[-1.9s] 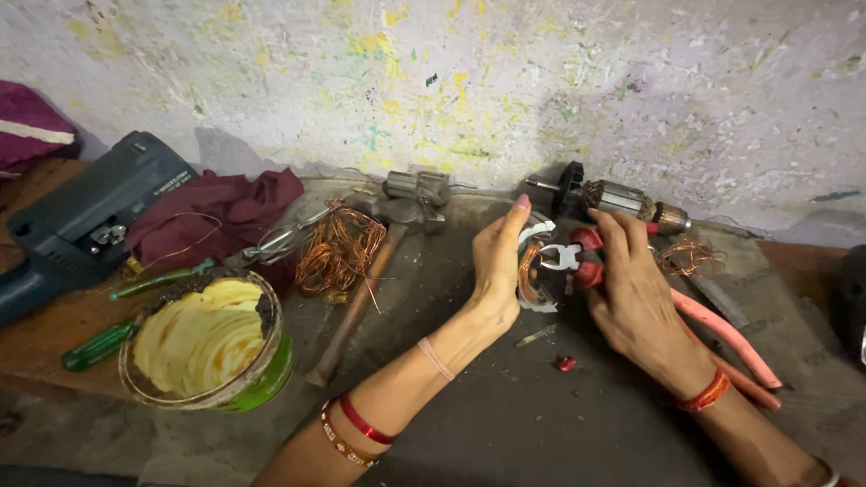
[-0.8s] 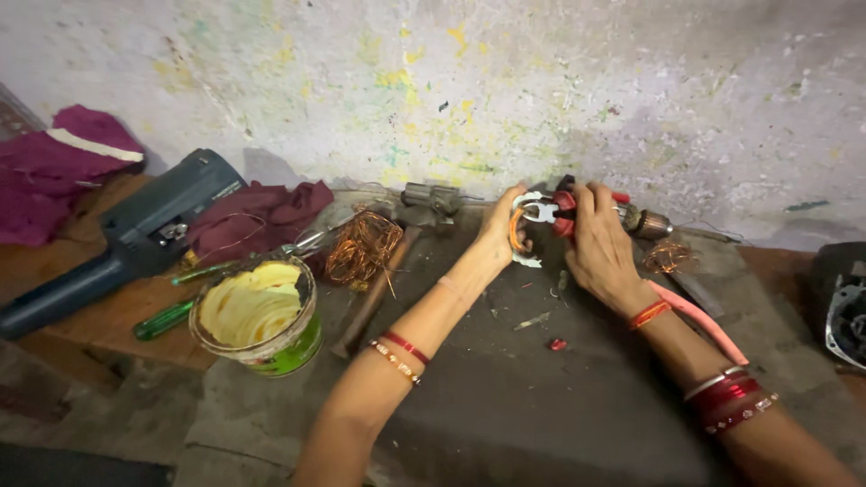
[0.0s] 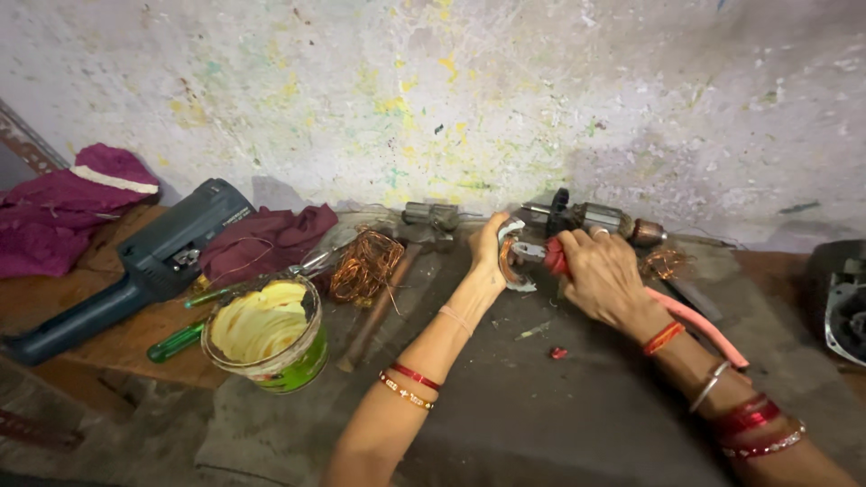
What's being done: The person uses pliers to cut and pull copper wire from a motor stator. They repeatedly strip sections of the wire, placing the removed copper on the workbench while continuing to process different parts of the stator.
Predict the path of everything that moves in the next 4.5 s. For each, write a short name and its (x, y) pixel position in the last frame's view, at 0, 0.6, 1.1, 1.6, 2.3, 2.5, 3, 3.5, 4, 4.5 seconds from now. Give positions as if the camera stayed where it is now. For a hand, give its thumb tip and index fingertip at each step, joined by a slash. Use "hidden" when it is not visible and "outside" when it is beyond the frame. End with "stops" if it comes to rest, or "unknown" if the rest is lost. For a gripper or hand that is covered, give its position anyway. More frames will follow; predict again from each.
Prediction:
curved metal stator piece with copper winding: (511, 256) (516, 264) (519, 264) (519, 264) (516, 265) (530, 274) (526, 266) (504, 240) (514, 246) (515, 241)
red-handled wire cutters: (558, 256) (551, 252) (550, 257) (543, 262) (547, 263) (552, 262) (559, 249) (550, 274) (568, 275) (568, 275)
left hand: (504, 213)/(513, 225) (502, 219)/(511, 231) (505, 221)/(513, 230) (496, 224)/(506, 232) (505, 220)/(511, 233) (522, 232)/(523, 247) (516, 229)/(524, 244) (491, 211)/(495, 224) (501, 213)/(496, 231) (509, 212)/(513, 218)
right hand: (570, 268)/(564, 245) (564, 269)/(561, 220) (561, 269)/(560, 222) (560, 281)/(561, 248) (560, 272)/(567, 259) (568, 257)/(580, 252) (576, 231)/(590, 228) (564, 301)/(554, 248) (518, 285)/(523, 278) (522, 302)/(522, 296)

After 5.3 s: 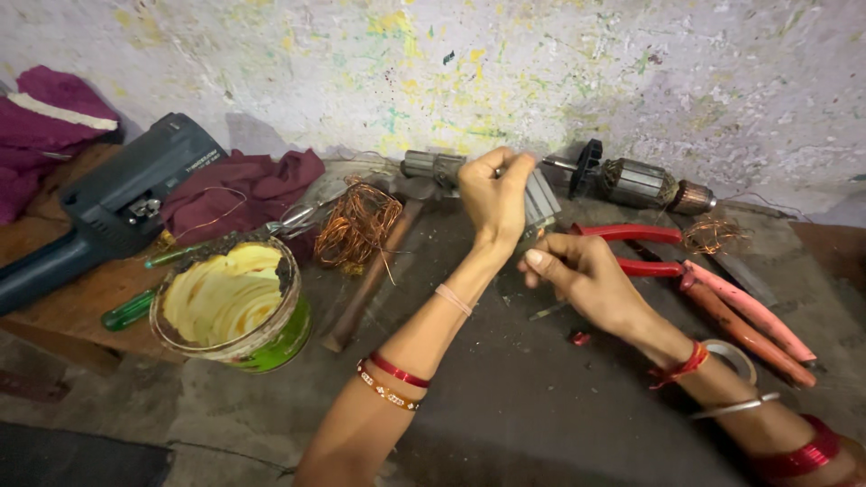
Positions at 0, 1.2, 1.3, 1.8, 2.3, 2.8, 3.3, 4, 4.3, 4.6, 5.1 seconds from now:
curved metal stator piece with copper winding: (537, 200) (510, 189) (510, 189) (505, 185) (530, 200) (554, 216) (539, 207) (496, 199) (476, 188) (473, 178) (515, 220)
red-handled wire cutters: (617, 249) (600, 238) (603, 222) (576, 255) (571, 263) (575, 284) (550, 272) (572, 253) (589, 244) (590, 245) (611, 249)
left hand: (525, 155)/(520, 179) (500, 151)/(508, 161) (501, 151)/(510, 161) (496, 147)/(505, 157) (533, 161)/(538, 173) (568, 177)/(566, 194) (550, 166)/(554, 180) (495, 142)/(490, 156) (470, 127)/(467, 144) (461, 126)/(465, 139) (504, 162)/(512, 177)
right hand: (534, 259)/(527, 274) (627, 252)/(610, 222) (617, 234)/(609, 209) (572, 271)/(600, 274) (572, 280)/(579, 283) (581, 298)/(583, 299) (590, 292)/(561, 251) (593, 222)/(603, 209) (604, 226)/(627, 205) (610, 270)/(615, 220) (546, 262)/(548, 244)

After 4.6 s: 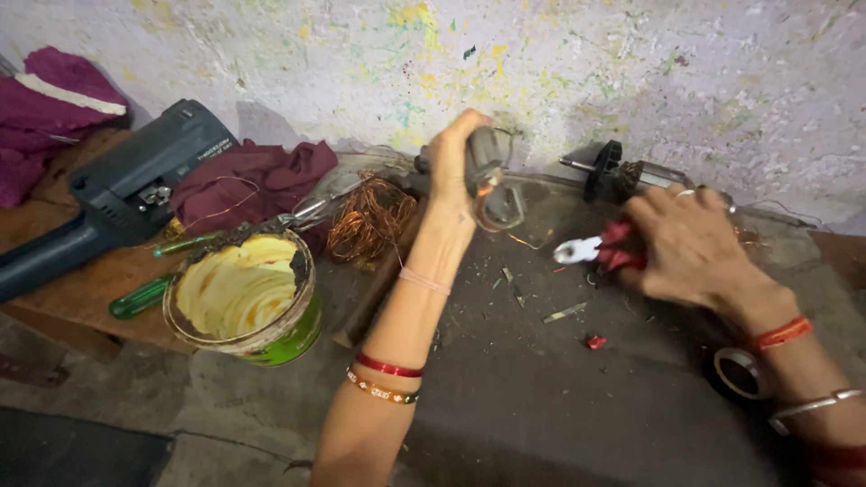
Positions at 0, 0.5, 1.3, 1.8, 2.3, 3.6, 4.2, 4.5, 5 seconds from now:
curved metal stator piece with copper winding: (491, 176) (530, 219) (580, 230) (595, 221) (579, 220) (533, 192) (550, 173) (577, 192) (582, 195)
red-handled wire cutters: (617, 248) (660, 252) (660, 252) (660, 252) (660, 252) (640, 248) (648, 206) stops
left hand: (482, 121)/(485, 135) (521, 160)/(529, 175) (583, 163)/(578, 191) (620, 267)/(614, 171) (581, 247)/(584, 209) (526, 166)/(532, 147) (573, 207)/(554, 139) (595, 221)/(576, 149) (596, 221)/(580, 152)
right hand: (628, 273)/(635, 222) (565, 263)/(569, 245) (615, 212)/(606, 217) (631, 191)/(617, 211) (612, 216)/(603, 215) (646, 258)/(642, 228) (636, 229)/(636, 190) (627, 238)/(623, 191) (636, 233)/(638, 184)

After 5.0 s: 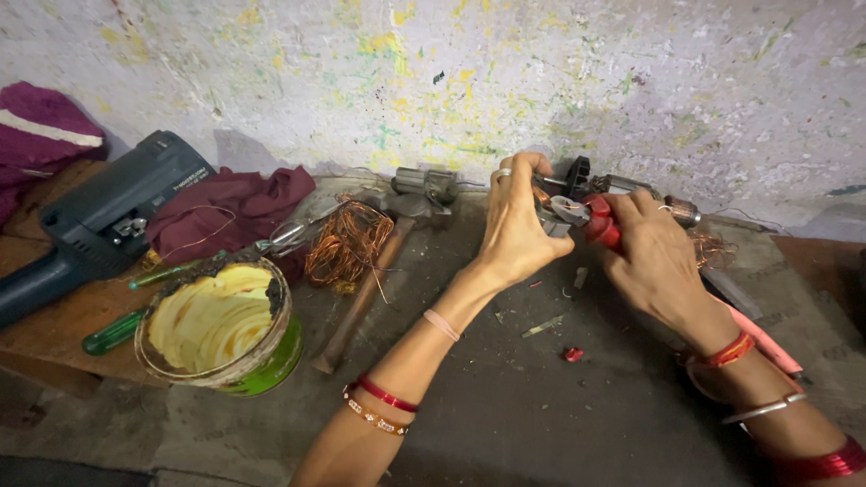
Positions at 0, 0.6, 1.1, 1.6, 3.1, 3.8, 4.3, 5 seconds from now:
curved metal stator piece with copper winding: (551, 212) (555, 216) (561, 229) (542, 225) (542, 241) (514, 192) (530, 239) (520, 236)
red-handled wire cutters: (604, 225) (605, 238) (605, 230) (606, 228) (599, 269) stops
large pliers with pink and orange handles: (744, 325) (744, 325) (744, 325) (744, 325) (744, 325) (744, 325) (744, 325) (715, 308)
left hand: (566, 236)/(546, 171) (566, 245)/(551, 180) (577, 252)/(573, 195) (555, 238)/(550, 190) (525, 225)/(548, 197) (533, 228)/(519, 167) (541, 283)/(539, 206) (531, 282)/(539, 212)
right hand: (606, 246)/(605, 199) (596, 275)/(589, 250) (581, 248)/(598, 223) (603, 248)/(613, 207) (604, 221)/(614, 219) (640, 314)/(630, 239) (635, 315)/(616, 243) (688, 322)/(728, 315)

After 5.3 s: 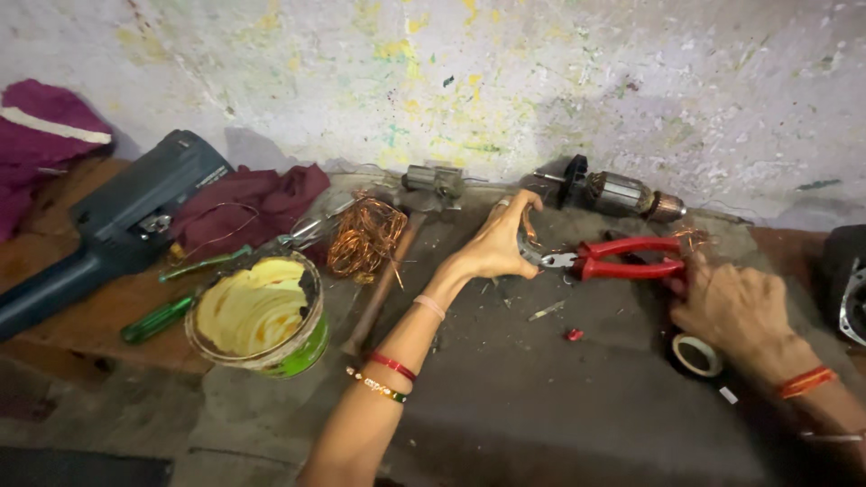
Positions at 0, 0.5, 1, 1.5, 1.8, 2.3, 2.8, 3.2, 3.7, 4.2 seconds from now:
large pliers with pink and orange handles: (687, 287) (775, 217) (662, 302) (654, 258) (624, 229) (585, 231) (592, 223) (597, 226) (625, 203) (632, 213)
left hand: (534, 272)/(538, 208) (528, 272)/(533, 208) (524, 261)/(530, 195) (522, 267)/(529, 199) (535, 265)/(531, 195) (580, 238)/(572, 236) (568, 210)/(573, 216) (564, 206)/(577, 210) (584, 225)/(584, 235) (591, 225)/(598, 249)
right hand: (681, 295)/(694, 268) (747, 231)/(775, 238) (648, 309)/(663, 310) (632, 266)/(638, 284) (603, 228)/(596, 216) (568, 249)/(583, 236) (586, 230)/(573, 249) (592, 230)/(579, 240) (615, 227)/(609, 225) (599, 228)/(601, 230)

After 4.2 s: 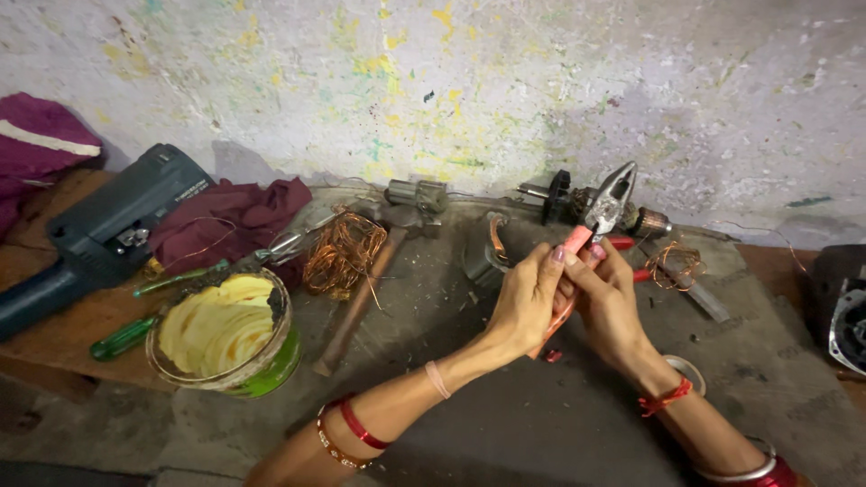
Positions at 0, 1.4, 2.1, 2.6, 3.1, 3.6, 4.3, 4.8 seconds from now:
curved metal stator piece with copper winding: (487, 252) (487, 252) (499, 260) (495, 263) (496, 265) (497, 267) (491, 265) (490, 268)
large pliers with pink and orange handles: (582, 248) (595, 242) (620, 271) (609, 277) (608, 275) (606, 284) (598, 322) (603, 308)
left hand: (560, 250)/(570, 274) (561, 245)/(562, 252) (508, 309)/(494, 209) (505, 302)/(494, 215) (504, 302)/(495, 216) (502, 301)/(496, 216) (481, 297)/(516, 236) (475, 303)/(523, 244)
right hand: (570, 253)/(572, 254) (563, 332)/(548, 323) (635, 286)/(659, 262) (634, 295)/(637, 244) (642, 281)/(642, 249) (623, 277)/(635, 261) (618, 340)/(606, 304) (632, 338)/(612, 315)

